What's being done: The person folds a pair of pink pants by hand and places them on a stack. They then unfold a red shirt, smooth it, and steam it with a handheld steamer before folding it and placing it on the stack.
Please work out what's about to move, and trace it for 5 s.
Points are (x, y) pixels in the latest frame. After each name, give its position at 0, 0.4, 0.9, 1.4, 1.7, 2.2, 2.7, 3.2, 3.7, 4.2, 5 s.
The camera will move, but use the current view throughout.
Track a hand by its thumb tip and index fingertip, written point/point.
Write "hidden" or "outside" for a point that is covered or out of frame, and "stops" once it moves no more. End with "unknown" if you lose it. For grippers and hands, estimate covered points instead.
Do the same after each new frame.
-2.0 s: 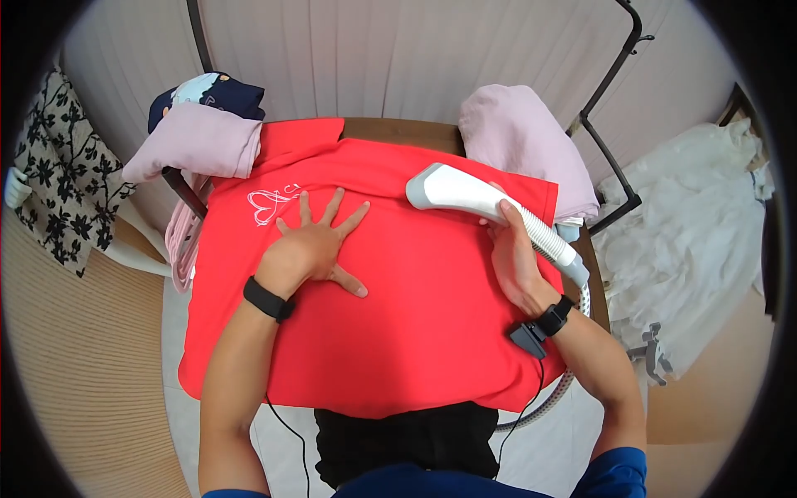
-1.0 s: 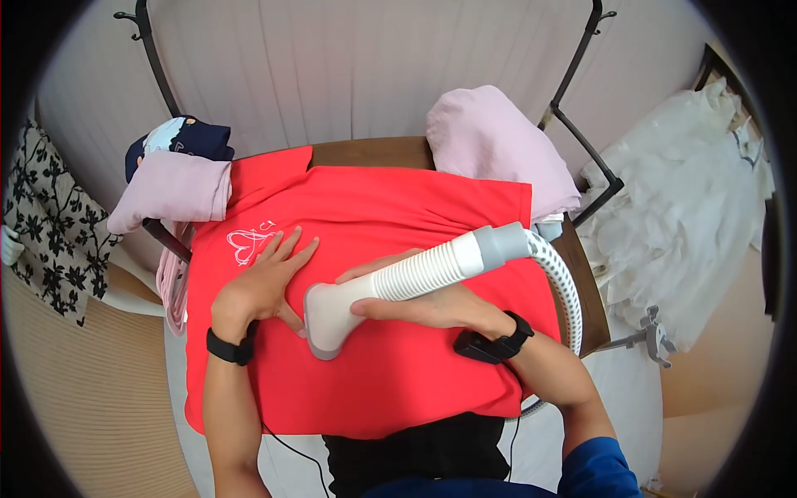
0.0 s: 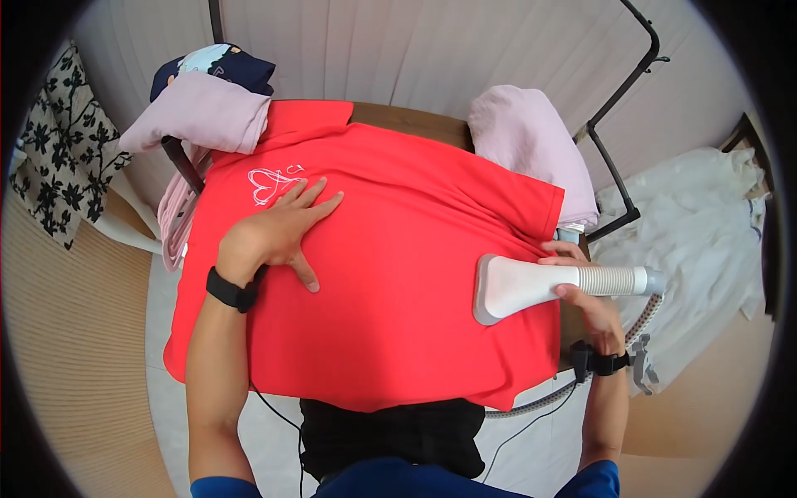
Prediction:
red shirt: (374, 259) (374, 259) (374, 259) (374, 259) (374, 259) (374, 259) (374, 259) (374, 259) (399, 267) (380, 261) (368, 248)
white handheld steamer: (554, 283) (481, 266) (467, 295) (557, 304) (570, 306) (472, 327) (499, 342) (572, 350) (581, 323) (576, 329) (584, 336)
right hand: (555, 292)/(543, 259) (481, 274)/(475, 254) (427, 324)/(424, 309) (550, 314)/(552, 304) (565, 311)/(566, 303) (441, 357)/(440, 341) (481, 372)/(483, 357) (576, 364)/(578, 354) (610, 342)/(612, 329) (608, 347)/(609, 339) (614, 356)/(617, 346)

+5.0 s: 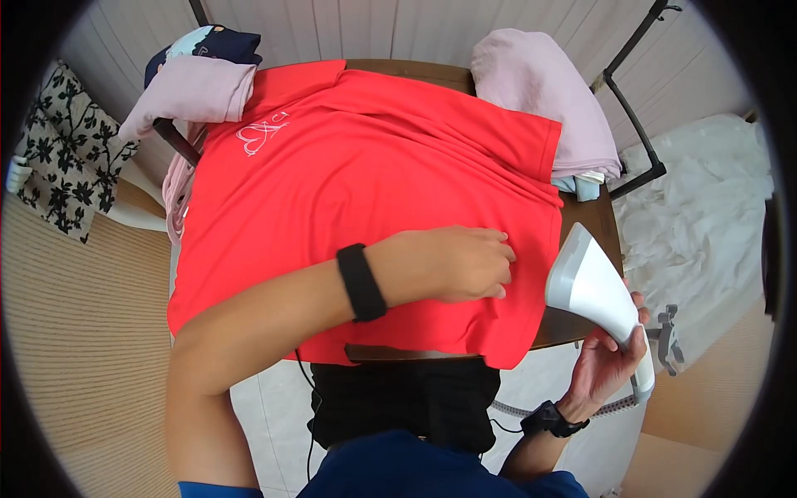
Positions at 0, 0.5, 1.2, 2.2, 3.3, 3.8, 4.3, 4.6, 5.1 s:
red shirt: (374, 205) (379, 207) (376, 207) (389, 224) stops
white handheld steamer: (605, 301) (617, 306) (553, 321) (517, 343) (473, 345) (587, 334) (601, 338) (507, 349) (484, 356)
left hand: (498, 300)/(506, 276) (501, 313)/(537, 251) (288, 351)/(326, 235) (303, 343)/(331, 233) (271, 352)/(335, 230) stops
right hand: (638, 328)/(641, 316) (646, 335)/(650, 319) (593, 339)/(592, 327) (539, 358)/(536, 345) (408, 365)/(406, 356) (575, 352)/(575, 342) (596, 353)/(592, 342) (494, 371)/(488, 360) (430, 378)/(426, 360)

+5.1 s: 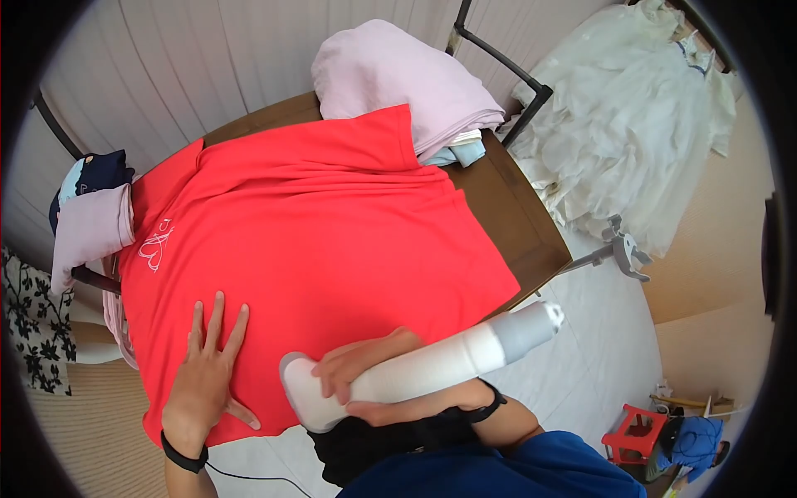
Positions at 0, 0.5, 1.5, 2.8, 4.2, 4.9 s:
red shirt: (309, 271) (309, 271) (305, 268) (295, 267) (290, 275) (266, 272)
white handheld steamer: (401, 376) (532, 313) (555, 265) (536, 269) stops
left hand: (248, 432)/(241, 310) (248, 435)/(241, 312) (268, 374)/(263, 366) (279, 380)/(262, 294) (358, 239)/(334, 160) (288, 193)/(239, 147)
right hand: (358, 414)/(344, 402) (521, 332)/(514, 319) (596, 282)/(592, 268) (579, 276)/(574, 263) (577, 279)/(571, 267) (575, 282)/(570, 269)

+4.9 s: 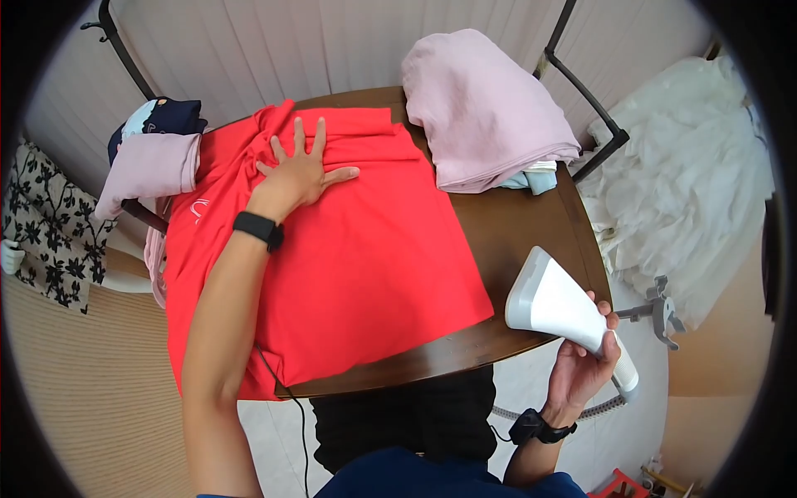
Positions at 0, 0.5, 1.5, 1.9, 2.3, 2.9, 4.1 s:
white handheld steamer: (575, 316) (568, 321) (465, 330) (454, 327) (556, 337) (467, 321) (548, 319)
left hand: (360, 180)/(319, 124) (334, 372)/(372, 258) (317, 330)/(359, 228) (313, 332)/(357, 231) unknown
right hand: (610, 333)/(609, 319) (604, 335)/(602, 320) (464, 343)/(470, 329) (442, 348)/(444, 335) (556, 351)/(563, 340) (480, 329)/(489, 317) (551, 323)/(555, 314)

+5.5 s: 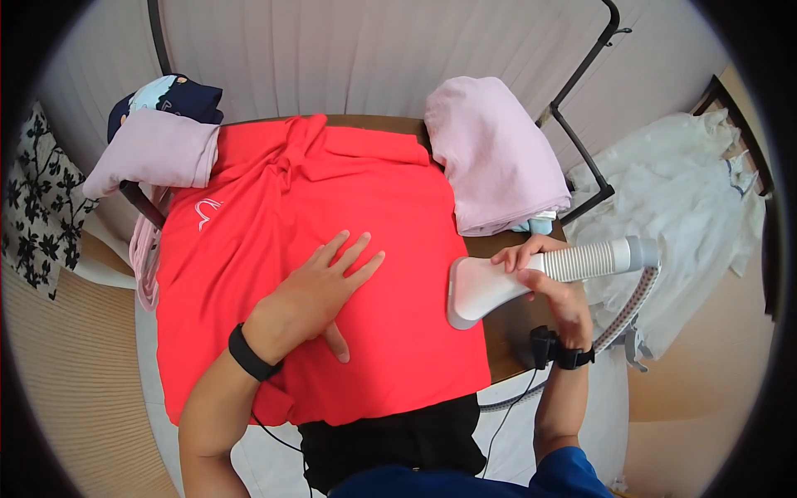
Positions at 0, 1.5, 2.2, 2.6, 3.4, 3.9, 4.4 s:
white handheld steamer: (542, 271) (507, 222) (538, 212) (490, 231) (525, 212) (530, 209) (475, 238)
right hand: (519, 275)/(519, 268) (479, 239)/(478, 228) (531, 220)/(528, 214) (460, 251)/(463, 238) (500, 229)/(501, 218) (509, 223)/(510, 215) (447, 260)/(448, 247)

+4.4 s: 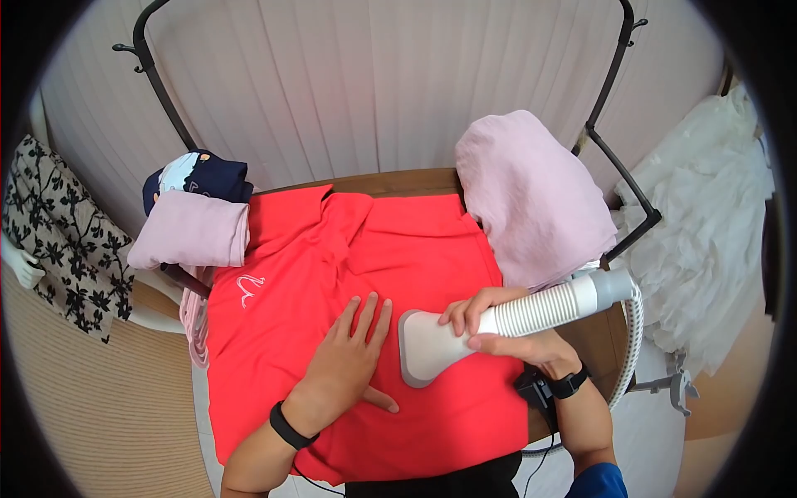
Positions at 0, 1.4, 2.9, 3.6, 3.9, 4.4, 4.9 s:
white handheld steamer: (501, 322) (557, 283) (539, 302) (501, 335) (536, 310) (584, 294) (519, 322)
left hand: (394, 408)/(379, 310) (411, 380)/(399, 316) (362, 381)/(375, 291) (376, 399)/(399, 308) (374, 399)/(394, 305) (375, 401)/(396, 306) (372, 408)/(396, 309)
right hand: (471, 346)/(473, 333) (544, 294)/(547, 282) (525, 322)/(531, 304) (468, 364)/(468, 351) (512, 339)/(512, 325) (565, 316)/(563, 304) (477, 349)/(481, 337)

